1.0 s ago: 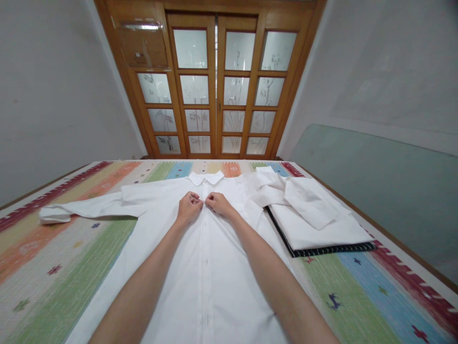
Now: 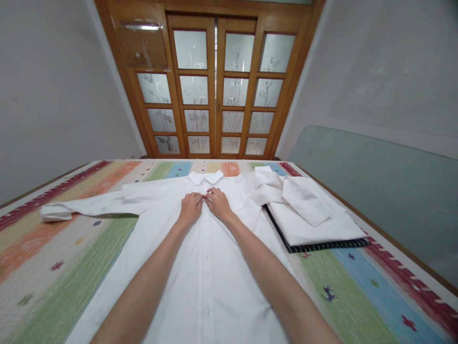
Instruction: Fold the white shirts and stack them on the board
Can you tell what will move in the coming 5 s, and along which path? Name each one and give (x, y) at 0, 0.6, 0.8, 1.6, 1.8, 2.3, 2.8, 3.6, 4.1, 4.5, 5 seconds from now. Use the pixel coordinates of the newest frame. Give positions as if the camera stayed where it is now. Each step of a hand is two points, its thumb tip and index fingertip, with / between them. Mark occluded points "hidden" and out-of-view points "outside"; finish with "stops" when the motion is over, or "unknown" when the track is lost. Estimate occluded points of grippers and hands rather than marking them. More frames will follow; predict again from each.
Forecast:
left hand: (201, 201)/(205, 198) (204, 201)/(207, 197) (204, 200)/(207, 195) (203, 193)/(204, 189) (201, 195)/(202, 196) (200, 198)/(203, 193) (201, 198)/(205, 196) (201, 199)/(204, 192) (200, 203)/(199, 195) (193, 206)/(189, 196) (172, 206)/(166, 198)
right hand: (206, 200)/(203, 199) (207, 199)/(204, 192) (207, 195)/(205, 189) (205, 187)/(204, 181) (208, 187)/(211, 173) (210, 188)/(214, 174) (208, 187)/(207, 181) (208, 192)/(210, 185) (207, 206)/(208, 196) (220, 209)/(225, 197) (230, 206)/(237, 195)

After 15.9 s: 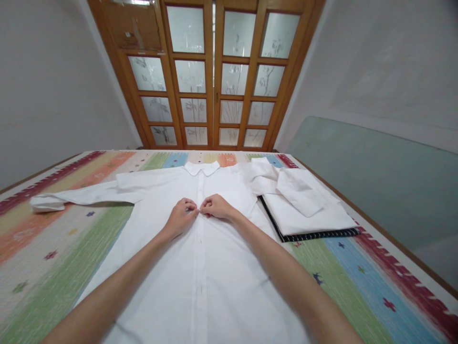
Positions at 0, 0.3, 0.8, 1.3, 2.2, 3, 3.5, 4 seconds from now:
left hand: (197, 210)/(197, 213) (197, 210)/(197, 213) (197, 210)/(196, 213) (196, 210)/(195, 212) (196, 210)/(195, 212) (190, 210)/(197, 210) (189, 214)/(196, 212) (192, 227)/(201, 218)

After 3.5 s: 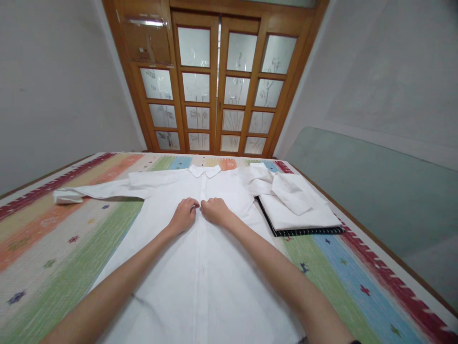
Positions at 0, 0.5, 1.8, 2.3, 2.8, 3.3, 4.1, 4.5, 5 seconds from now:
left hand: (193, 210)/(199, 208) (196, 220)/(203, 214) (200, 235)/(202, 237) (200, 232)/(200, 232) (203, 232)/(196, 231) (204, 233)/(198, 232) (201, 237)/(203, 238) (204, 238)/(202, 240) (206, 239)/(204, 236)
right hand: (202, 209)/(204, 208) (202, 209)/(202, 210) (206, 236)/(207, 237) (205, 235)/(206, 237) (204, 233)/(207, 237) (202, 238)/(203, 235) (206, 238)/(208, 239) (210, 236)/(208, 237) (210, 236)/(209, 239)

